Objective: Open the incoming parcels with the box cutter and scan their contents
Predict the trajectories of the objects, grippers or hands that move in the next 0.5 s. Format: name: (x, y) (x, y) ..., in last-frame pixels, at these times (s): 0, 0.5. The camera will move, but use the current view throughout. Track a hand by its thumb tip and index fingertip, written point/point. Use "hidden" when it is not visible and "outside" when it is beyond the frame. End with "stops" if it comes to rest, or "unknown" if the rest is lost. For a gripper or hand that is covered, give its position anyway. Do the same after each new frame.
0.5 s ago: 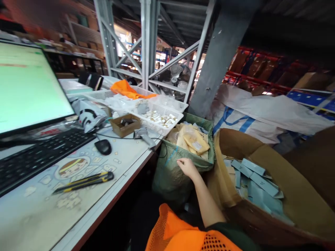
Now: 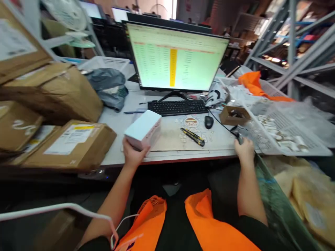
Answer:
small white product box: (143, 130) (155, 132)
gray handheld barcode scanner: (241, 135) (247, 140)
left hand: (147, 145)/(124, 134) (155, 146)/(153, 128)

